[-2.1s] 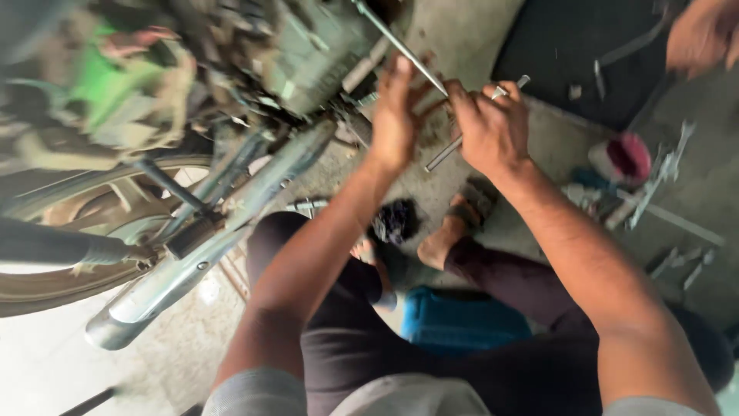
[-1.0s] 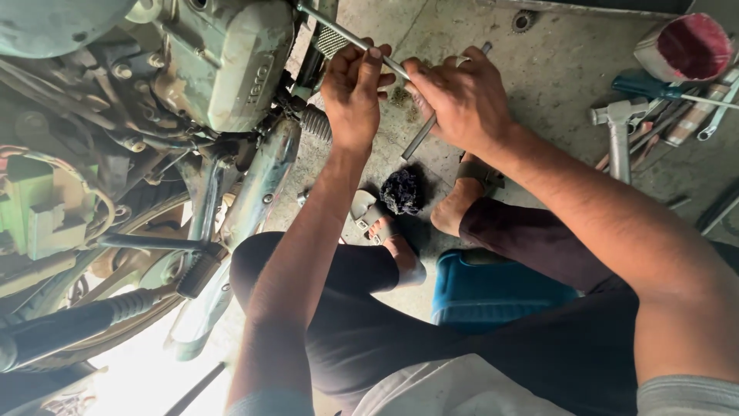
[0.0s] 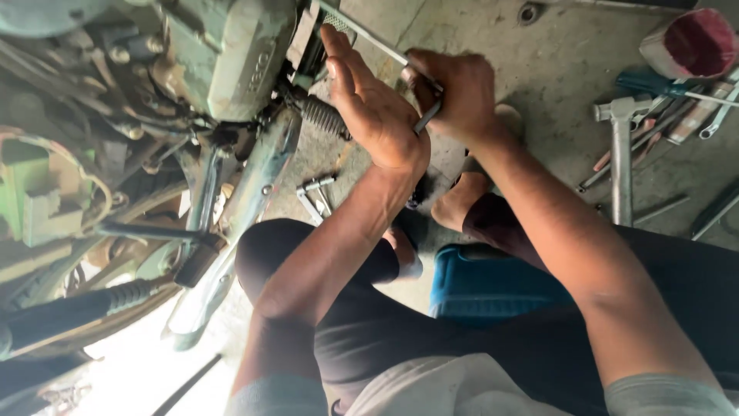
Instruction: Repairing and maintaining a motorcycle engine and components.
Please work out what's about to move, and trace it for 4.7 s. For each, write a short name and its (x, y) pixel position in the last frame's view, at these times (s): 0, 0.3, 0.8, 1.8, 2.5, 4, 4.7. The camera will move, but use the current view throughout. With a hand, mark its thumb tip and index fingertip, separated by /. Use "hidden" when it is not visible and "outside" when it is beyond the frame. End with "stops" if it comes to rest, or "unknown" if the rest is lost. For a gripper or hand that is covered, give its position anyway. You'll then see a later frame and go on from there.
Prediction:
T-handle socket wrench: (395, 55) (397, 75) (412, 133) (405, 109) (418, 86) (386, 137) (375, 137)
left hand: (337, 75)/(330, 27) (341, 65)/(337, 18) (355, 98)/(372, 97) (385, 84)/(377, 83) (405, 138)/(408, 110) (358, 126)/(352, 133) (367, 145)/(356, 138)
right hand: (411, 72)/(411, 73) (407, 85)/(406, 85) (443, 163)/(444, 152) (422, 132)/(421, 115) (420, 115)/(418, 100) (401, 155)/(403, 151) (399, 162)/(398, 146)

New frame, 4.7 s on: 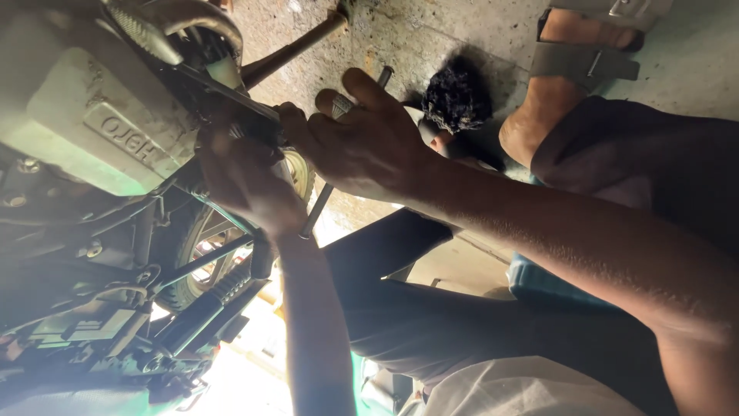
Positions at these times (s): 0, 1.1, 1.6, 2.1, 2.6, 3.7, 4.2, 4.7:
T-handle socket wrench: (256, 106) (232, 90) (223, 102) (259, 71) (339, 161) (287, 147) (287, 131) (337, 192)
left hand: (246, 127)/(237, 108) (365, 54)/(349, 3) (344, 68)/(330, 32) (297, 71)/(259, 50) (250, 147)/(273, 135) (208, 127)/(231, 106) (249, 136)/(255, 110) (285, 166)/(261, 153)
right hand: (310, 135)/(297, 112) (321, 117)/(321, 85) (309, 107)/(307, 78) (302, 103)/(310, 88) (381, 206)/(380, 187) (334, 167)/(324, 155) (334, 175)/(325, 150) (371, 220)/(365, 202)

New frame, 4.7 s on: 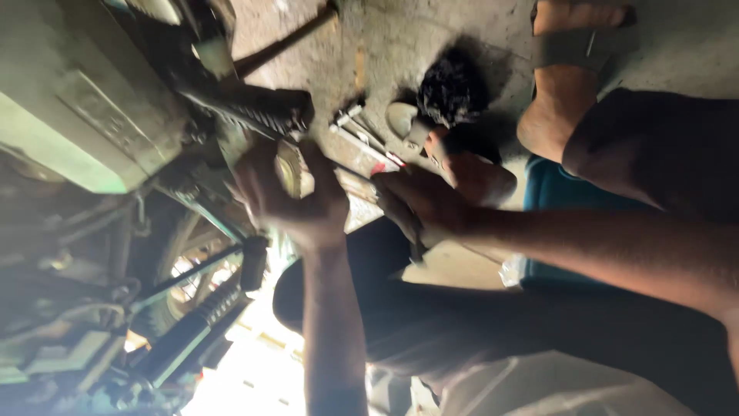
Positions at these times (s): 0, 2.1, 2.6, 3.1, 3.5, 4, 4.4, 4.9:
T-handle socket wrench: (350, 172) (328, 100) (324, 107) (320, 113) (294, 102) (290, 92) (201, 119) (193, 109)
left hand: (302, 139)/(279, 129) (277, 84)/(277, 91) (303, 117)/(281, 84) (240, 84)/(249, 80) (219, 55)/(240, 38) (205, 47)/(248, 38) (108, 100)/(152, 55) (103, 80)/(170, 58)
right hand: (381, 205)/(375, 186) (328, 123)/(310, 106) (330, 97)/(346, 107) (363, 142)/(381, 129) (295, 148)/(305, 141) (304, 118)/(329, 120) (243, 164)/(267, 157) (223, 152)/(254, 146)

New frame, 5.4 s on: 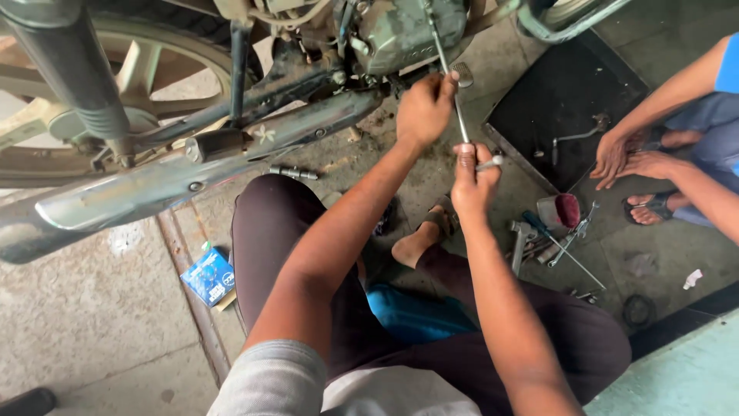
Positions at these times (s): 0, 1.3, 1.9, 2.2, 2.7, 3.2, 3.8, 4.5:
T-handle socket wrench: (455, 104) (474, 73) (490, 105) (496, 113) (493, 119) (469, 134) (469, 132) (461, 130)
left hand: (456, 72)/(448, 89) (466, 30)/(461, 56) (491, 77)/(481, 95) (494, 80)/(482, 100) (487, 84)/(485, 98) (463, 105)/(454, 108) (471, 121)/(460, 113) (459, 98)/(453, 110)
right hand: (463, 146)/(455, 150) (482, 96)/(476, 99) (495, 135)/(491, 140) (507, 133)/(505, 134) (494, 144)/(499, 142) (481, 151)/(483, 147) (473, 147)/(475, 152) (466, 147)/(468, 148)

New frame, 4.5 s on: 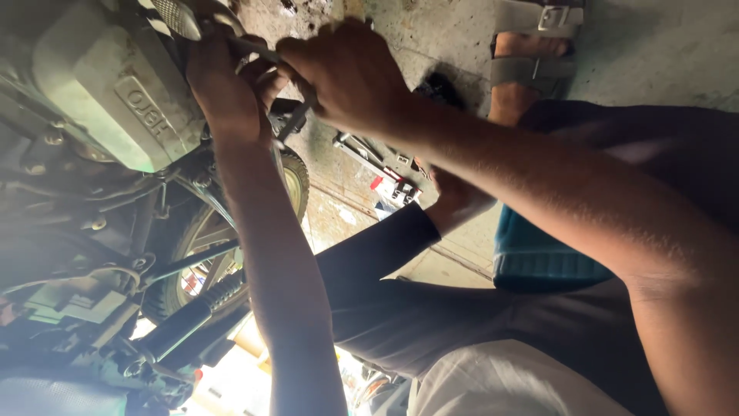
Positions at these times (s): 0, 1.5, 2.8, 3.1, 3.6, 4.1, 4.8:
T-handle socket wrench: (266, 53) (276, 71) (270, 95) (280, 98) outside hidden hidden
dark crumpled rag: (439, 92) (439, 92) (439, 92) (439, 92) (439, 92) (453, 157) (393, 226)
left hand: (206, 29)/(235, 37) (236, 48)/(234, 36) (294, 128)/(313, 135) (409, 163)/(391, 150) (467, 139)/(446, 112) (422, 232)/(402, 197) (283, 352)/(294, 310)
right hand: (297, 65)/(297, 68) (302, 84)/(305, 76) (300, 118)/(309, 108) (303, 124)/(306, 114) (714, 43)/(705, 16) outside (353, 363)/(317, 277)

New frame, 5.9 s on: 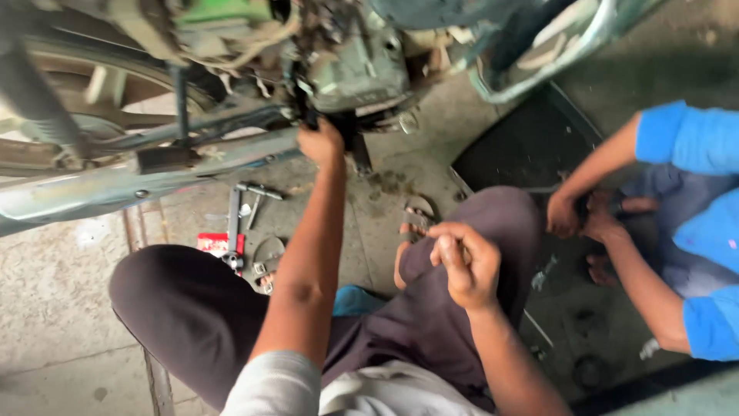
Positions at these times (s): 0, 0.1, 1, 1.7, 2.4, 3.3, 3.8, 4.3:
dark crumpled rag: (318, 119) (326, 121) (308, 114) (314, 266) (330, 268) (325, 281) stops
metal kick-start lever: (559, 194) (559, 194) (559, 194) (564, 195) (609, 195) (529, 230) (319, 277) (294, 262)
left hand: (323, 116)/(307, 121) (325, 119)/(300, 121) (309, 106)/(289, 96) (333, 250)/(326, 244) (347, 251)/(340, 246) (425, 265)/(429, 243) (327, 271)/(334, 278) (281, 248)/(281, 248)
right hand: (442, 242)/(431, 234) (456, 234)/(445, 226) (582, 228)/(590, 216) (527, 205)/(529, 213) (611, 213)/(592, 218) (547, 278)/(546, 287) (457, 382)/(459, 362) outside

